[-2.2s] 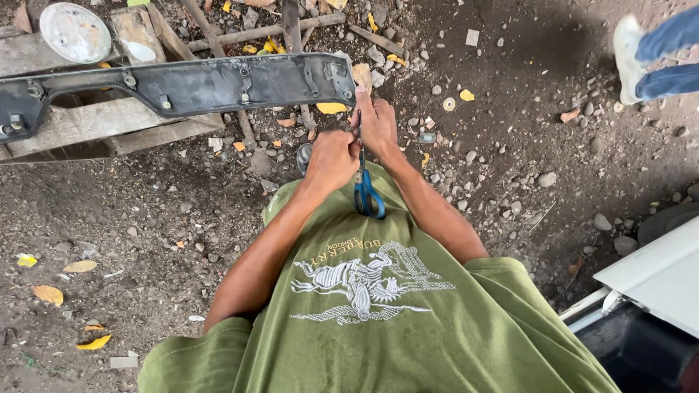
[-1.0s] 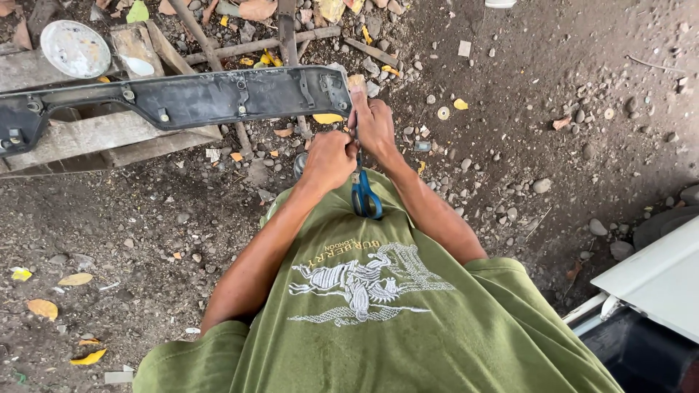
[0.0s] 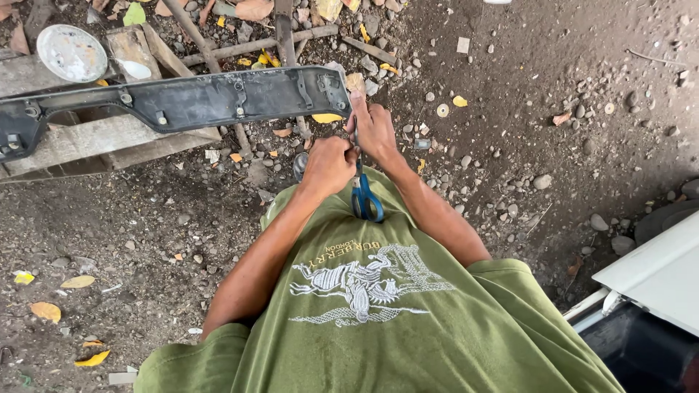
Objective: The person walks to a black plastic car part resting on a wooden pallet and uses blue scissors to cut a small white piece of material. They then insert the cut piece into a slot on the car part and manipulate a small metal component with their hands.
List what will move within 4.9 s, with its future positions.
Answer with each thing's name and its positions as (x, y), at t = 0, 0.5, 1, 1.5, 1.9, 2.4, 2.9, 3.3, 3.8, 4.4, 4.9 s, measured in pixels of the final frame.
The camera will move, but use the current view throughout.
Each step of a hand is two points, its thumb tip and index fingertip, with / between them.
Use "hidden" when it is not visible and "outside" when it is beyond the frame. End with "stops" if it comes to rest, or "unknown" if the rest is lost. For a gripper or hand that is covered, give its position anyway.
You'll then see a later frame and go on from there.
blue-handled scissors: (359, 163) (371, 162) (360, 135) (358, 108) (380, 114) (403, 96) (363, 123) (355, 135) (356, 133) (356, 135) (352, 137)
small white square piece: hidden hidden (345, 134) (343, 114) (350, 112) (352, 120) (328, 111) (334, 112) (341, 116) stops
left hand: (357, 152)/(347, 160) (359, 166)/(354, 170) (349, 137)/(343, 136) (348, 119)/(341, 114) (343, 114)/(353, 110) (352, 128)/(343, 106) (330, 118)/(327, 100) (332, 120)/(330, 104) (338, 126)/(333, 109) stops
right hand: (354, 93)/(351, 132) (367, 81)/(372, 118) (373, 96)/(356, 117) (363, 147)/(363, 106) (383, 161)/(367, 109) (365, 132)/(378, 100) (346, 155)/(342, 119) (338, 179)/(347, 118) (340, 171)/(357, 110) (337, 169)/(354, 107) (330, 181)/(346, 110)

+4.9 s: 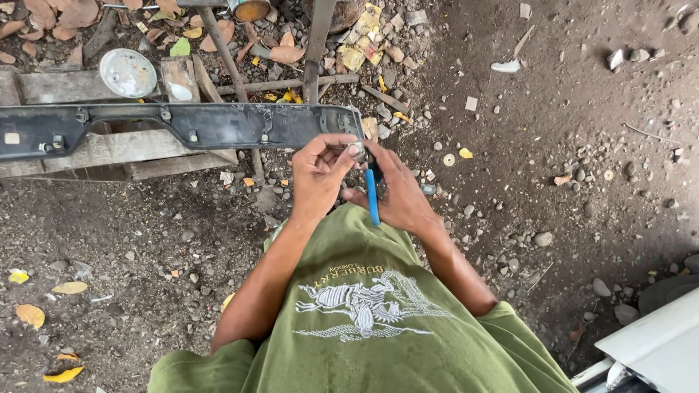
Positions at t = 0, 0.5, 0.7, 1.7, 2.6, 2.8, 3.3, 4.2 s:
blue-handled scissors: (367, 164) (369, 164) (367, 162) (397, 150) (389, 163) (385, 164) (364, 190) (327, 226)
small white square piece: (357, 148) (360, 155) (358, 150) (377, 157) (347, 175) (346, 173) (326, 184) hidden
left hand: (354, 153)/(353, 141) (358, 160)/(356, 149) (354, 158)/(352, 145) (375, 163)/(372, 155) (340, 185)/(337, 169) (338, 190)/(334, 170) (335, 185)/(325, 169) (289, 175)/(317, 192)
right hand: (343, 201)/(364, 140) (351, 189)/(372, 149) (347, 195)/(367, 143) (383, 191)/(379, 148) (402, 179)/(393, 138) (395, 181)/(389, 142) (370, 219)/(364, 174) (373, 251)/(340, 242)

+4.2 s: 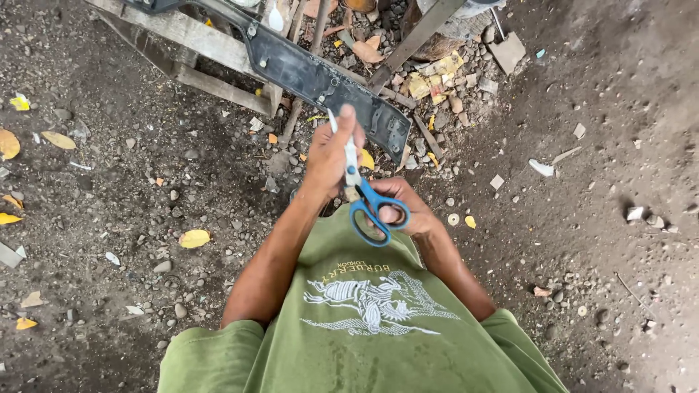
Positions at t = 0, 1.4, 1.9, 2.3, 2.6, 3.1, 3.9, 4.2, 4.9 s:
blue-handled scissors: (352, 176) (354, 149) (356, 129) (379, 123) (391, 132) (362, 149) (375, 148) (380, 151) (393, 131)
left hand: (348, 112)/(358, 144) (321, 97)/(338, 129) (313, 82)/(332, 115) (390, 127)/(371, 133) (385, 150)/(382, 149) (362, 132)/(361, 153) (376, 131)/(374, 156) (386, 133)/(383, 158) (399, 111)/(396, 137)
right hand: (382, 217)/(351, 200) (380, 178)/(380, 152) (386, 163)/(432, 133) (394, 159)/(391, 148) (401, 157)/(391, 152) (385, 169)/(376, 179) (401, 167)/(393, 180) (409, 161)/(402, 176) (421, 146)/(403, 160)

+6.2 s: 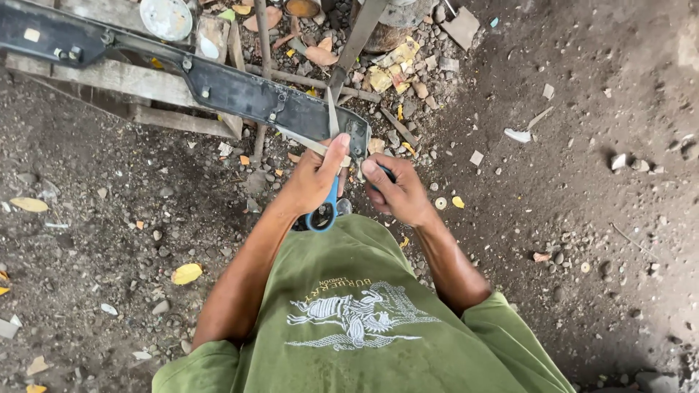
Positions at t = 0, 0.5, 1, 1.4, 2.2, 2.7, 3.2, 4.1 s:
blue-handled scissors: (340, 158) (313, 151) (263, 107) (244, 95) stops
small white square piece: hidden hidden (216, 115) (206, 96) (235, 156) (239, 175) (231, 199) (114, 163)
left hand: (343, 141)/(348, 164) (304, 126)/(311, 156) (227, 120)/(217, 107) (203, 99)/(210, 84) (234, 156)/(236, 146) (238, 177)/(240, 166) (234, 199)/(228, 194) (108, 167)/(111, 158)
right hand: (368, 167)/(368, 186) (316, 162)/(320, 149) (263, 122)/(263, 103) (247, 104)/(246, 81) (228, 160)/(218, 142) (234, 181)/(219, 167) (227, 207)/(209, 195) (120, 174)/(117, 152)

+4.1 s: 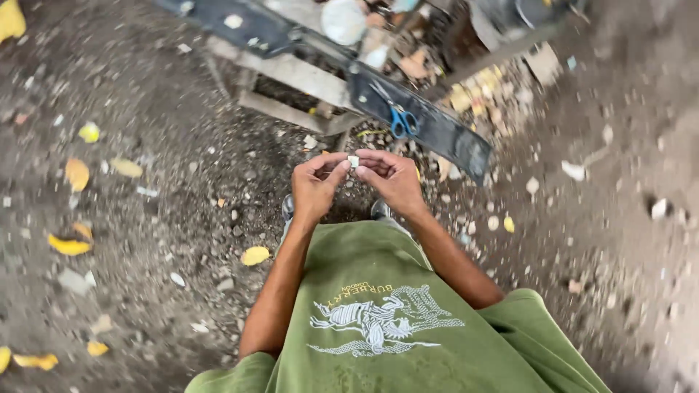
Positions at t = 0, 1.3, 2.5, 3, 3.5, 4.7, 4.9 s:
small white square piece: (353, 162) (487, 156) stops
left hand: (346, 164)/(346, 156) (481, 157)/(489, 150) (483, 157)/(487, 146) (485, 153)/(480, 148) stops
right hand: (361, 172)/(358, 152) (483, 170)/(491, 163) (486, 160)/(490, 162) stops

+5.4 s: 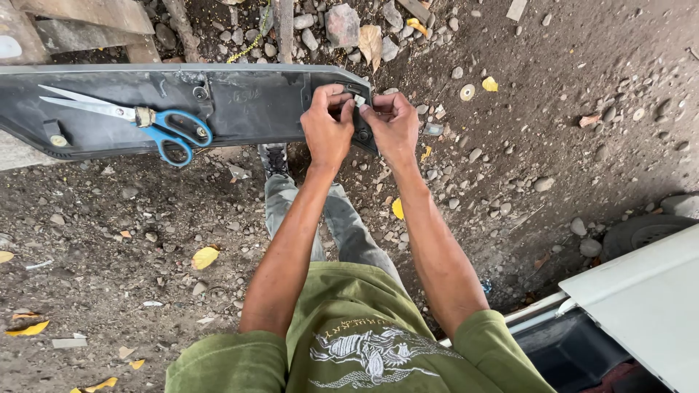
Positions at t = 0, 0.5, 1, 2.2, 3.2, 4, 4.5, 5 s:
small white square piece: (359, 100) (359, 105) (359, 132) (349, 125) (355, 126) (360, 97) stops
left hand: (353, 101)/(340, 89) (353, 109)/(342, 92) (350, 136)/(338, 117) (343, 137)/(338, 125) (351, 130)/(346, 122) (355, 97)/(350, 90) stops
right hand: (364, 108)/(374, 105) (365, 116)/(380, 93) (365, 138)/(368, 123) (358, 137)/(360, 121) (360, 132)/(360, 121) (365, 109)/(374, 95) (365, 103)/(375, 95) (363, 110)/(372, 94)

